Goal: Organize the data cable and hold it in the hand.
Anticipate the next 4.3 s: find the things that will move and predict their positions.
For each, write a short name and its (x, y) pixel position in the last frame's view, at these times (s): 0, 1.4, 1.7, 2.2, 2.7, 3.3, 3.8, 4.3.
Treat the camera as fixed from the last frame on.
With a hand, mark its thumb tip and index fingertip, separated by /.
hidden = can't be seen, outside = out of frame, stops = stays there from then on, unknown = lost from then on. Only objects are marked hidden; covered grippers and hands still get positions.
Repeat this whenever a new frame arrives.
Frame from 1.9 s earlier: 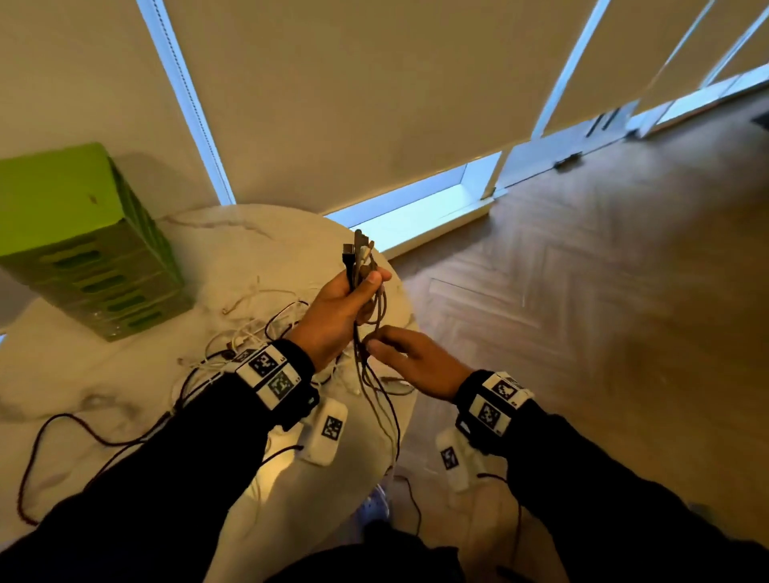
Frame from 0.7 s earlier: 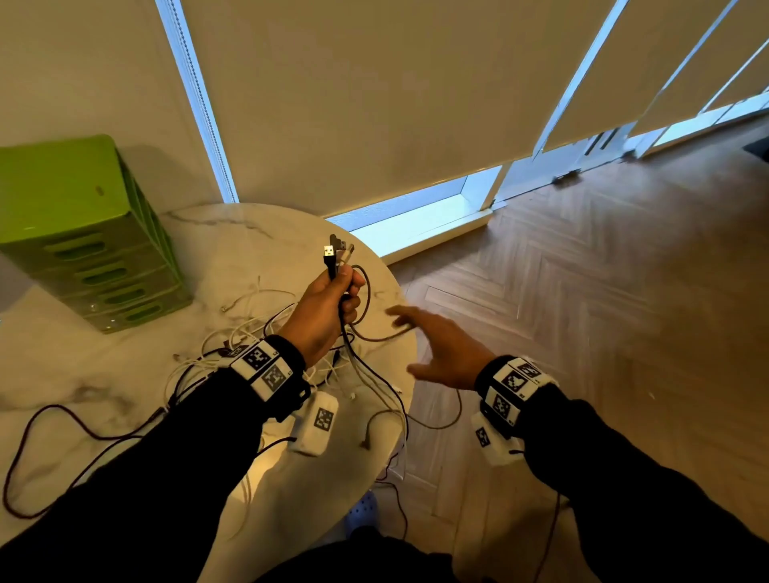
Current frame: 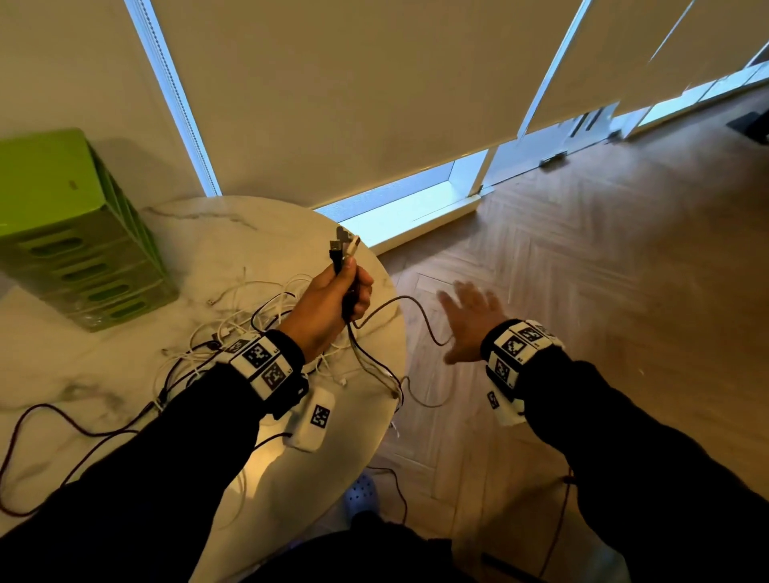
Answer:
bundle of data cables: (350, 303) (305, 302) (228, 293) (242, 325) (259, 349) (256, 361) (236, 373) (185, 395)
thin white data cable: hidden hidden hidden hidden hidden (333, 370) (260, 312) (209, 343)
left hand: (348, 261)/(368, 282) (292, 250)/(299, 277) (196, 232)/(203, 254) (237, 272)/(220, 282) (261, 313)/(250, 319) (264, 324)/(256, 330) (252, 327)/(264, 336) (171, 331)/(183, 346)
right hand: (443, 357)/(439, 297) (381, 332)/(393, 332) (309, 415)/(296, 368) (331, 330)/(338, 348) (350, 340)/(345, 343) (345, 360)/(337, 368) (261, 312)/(255, 310) (223, 338)/(245, 354)

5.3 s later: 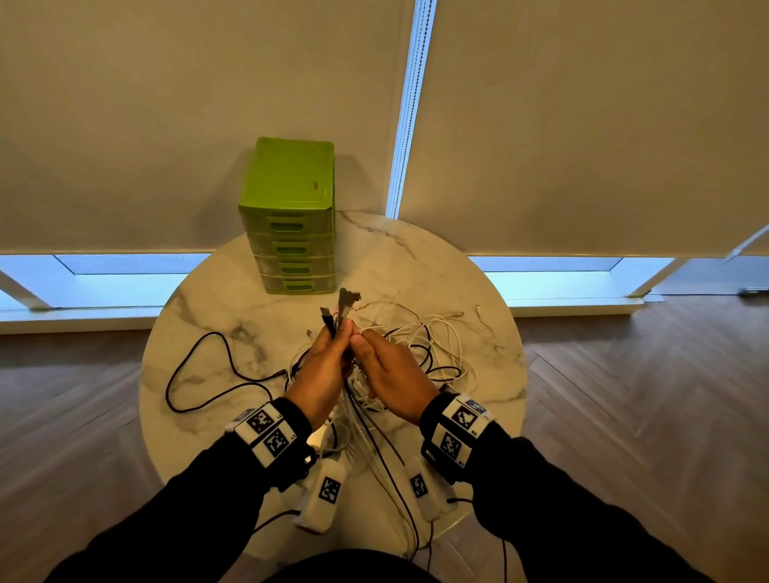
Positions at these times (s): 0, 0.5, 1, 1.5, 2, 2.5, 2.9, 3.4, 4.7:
bundle of data cables: (344, 373) (266, 307) (301, 368) (317, 355) (247, 328) (298, 368) (272, 356) (267, 371) (471, 385)
thin white data cable: (356, 337) (335, 343) (343, 318) (342, 337) (317, 325) (325, 336) (326, 342) (327, 305) (517, 391)
left hand: (346, 321)/(360, 316) (226, 236)/(245, 259) (310, 303)/(309, 328) (321, 289)/(335, 309) (231, 255)/(254, 271) (331, 305)/(331, 334) (293, 290)/(300, 310) (295, 308)/(306, 324) (488, 347)/(507, 361)
right hand: (355, 337)/(348, 353) (393, 379)/(401, 399) (368, 312)/(371, 329) (348, 359)/(360, 382) (363, 351)/(378, 374) (326, 339)/(328, 352) (352, 379)/(368, 397) (343, 316)/(344, 339) (496, 484)/(542, 395)

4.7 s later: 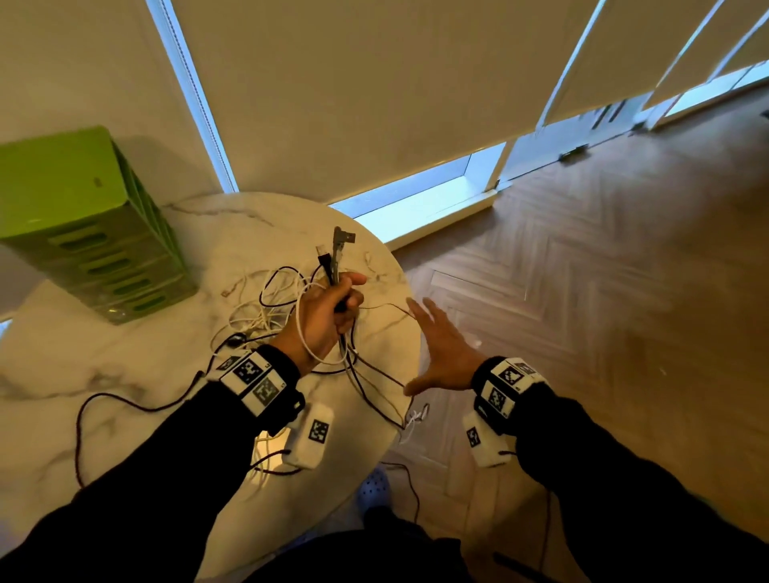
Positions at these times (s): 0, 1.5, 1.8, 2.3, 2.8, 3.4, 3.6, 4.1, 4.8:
bundle of data cables: (342, 319) (294, 316) (246, 284) (261, 316) (194, 347) (196, 364) (193, 366) (201, 356) (42, 408)
black data cable: (226, 286) (226, 286) (226, 286) (226, 286) (226, 286) (230, 261) (136, 225) outside outside
left hand: (344, 278)/(363, 283) (272, 269)/(284, 307) (201, 229)/(214, 252) (256, 262)/(243, 281) (171, 296)/(159, 315) (180, 317)/(178, 336) (177, 327)/(159, 342) (162, 304)/(181, 299) outside
right hand: (401, 390)/(413, 299) (349, 338)/(376, 340) (303, 376)/(301, 325) (312, 381)/(301, 357) (316, 334)/(292, 331) (257, 331)/(259, 333) (229, 277)/(235, 284) (191, 328)/(195, 336) (259, 334)/(282, 344)

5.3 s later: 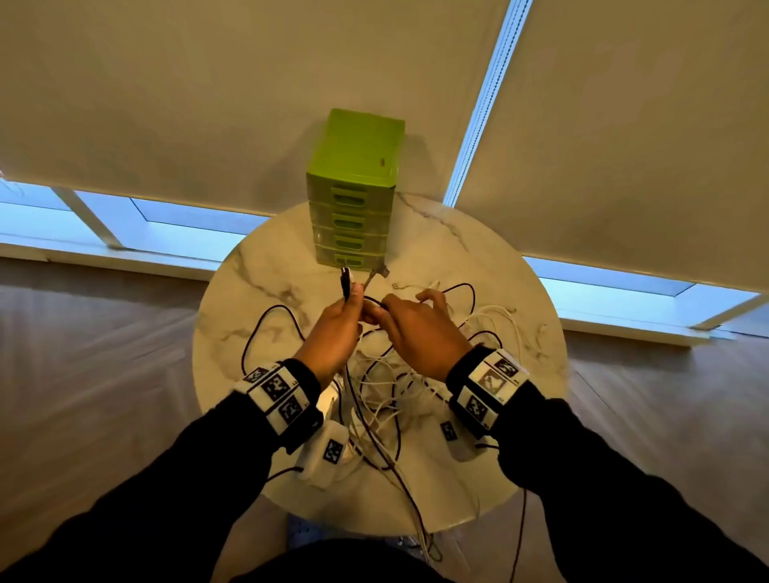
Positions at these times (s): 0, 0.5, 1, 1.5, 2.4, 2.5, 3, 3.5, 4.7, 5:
bundle of data cables: (348, 355) (340, 320) (306, 329) (347, 328) (390, 320) (418, 330) (508, 365) (521, 383) (447, 303) (424, 315)
black data cable: (373, 301) (390, 325) (374, 245) (392, 303) (438, 362) (463, 373) (589, 421) (573, 418) hidden hidden
left hand: (360, 281)/(385, 316) (334, 241)/(356, 261) (316, 250)/(326, 275) (381, 269)/(375, 277) (418, 273)/(410, 284) (453, 286)/(445, 295) (541, 308)/(543, 342) (556, 326)/(559, 363) (436, 243)/(440, 264) (423, 261)/(432, 287)
right hand: (378, 308)/(382, 320) (412, 352)/(422, 363) (420, 290)/(420, 307) (394, 330)/(399, 339) (461, 387)/(457, 368) (458, 406)/(456, 377) (593, 455)/(586, 467) (532, 419)/(526, 421) (475, 377)/(493, 374) (412, 387)/(428, 371)

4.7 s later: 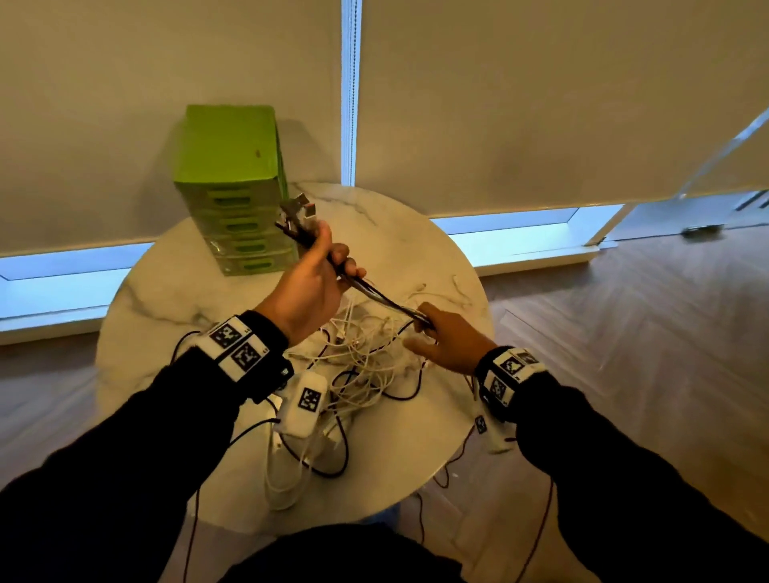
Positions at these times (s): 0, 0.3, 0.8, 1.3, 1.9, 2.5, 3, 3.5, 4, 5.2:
bundle of data cables: (354, 280) (336, 298) (340, 285) (326, 307) (329, 301) (272, 342) (225, 370) (279, 347) (281, 344) (298, 336)
white data cable: hidden hidden hidden hidden hidden (339, 310) (339, 310) (339, 310) (356, 302) (307, 310)
left hand: (324, 224)/(333, 244) (319, 245)/(333, 269) (345, 262)/(323, 247) (337, 247)/(328, 256) (324, 266)/(347, 284) (235, 280)/(246, 307) (179, 295)/(192, 331) (259, 280)/(259, 304) (273, 285)/(269, 309) (293, 275)/(302, 295)
right hand: (403, 342)/(419, 335) (345, 371)/(359, 351) (339, 297)/(333, 310) (305, 331)/(323, 335) (328, 339)/(322, 319) (353, 366)/(368, 356) (321, 386)/(350, 398) (335, 304)/(329, 301) (361, 292)/(352, 290) (317, 324)/(320, 340)

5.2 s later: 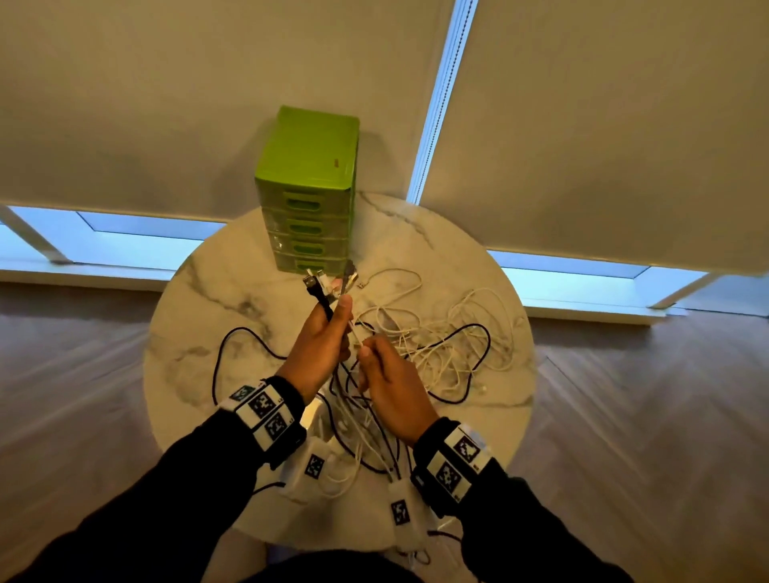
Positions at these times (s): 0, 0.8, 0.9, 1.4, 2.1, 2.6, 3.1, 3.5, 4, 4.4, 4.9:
bundle of data cables: (340, 355) (295, 347) (274, 329) (278, 348) (261, 308) (305, 349) (278, 328) (250, 313) (367, 335) (479, 366) (497, 372)
white data cable: (357, 337) (319, 358) (319, 357) (323, 271) (317, 326) (328, 266) (324, 319) (342, 315) (416, 352) (538, 369) hidden
left hand: (348, 293)/(352, 313) (281, 273)/(303, 306) (250, 254)/(276, 291) (269, 268)/(300, 298) (229, 219)/(247, 253) (310, 269)/(321, 290) (281, 249)/(285, 261) (250, 228)/(256, 232) (397, 265)/(388, 278) (534, 316)/(519, 327) (521, 310)/(520, 334)
right hand: (361, 347)/(360, 363) (346, 359)/(349, 391) (357, 361)/(363, 386) (365, 284)/(370, 316) (385, 356)/(391, 386) (356, 289)/(353, 309) (363, 345)/(374, 365) (406, 332)/(417, 339) (455, 397)/(498, 348) (515, 372)/(509, 378) (512, 442)/(530, 386)

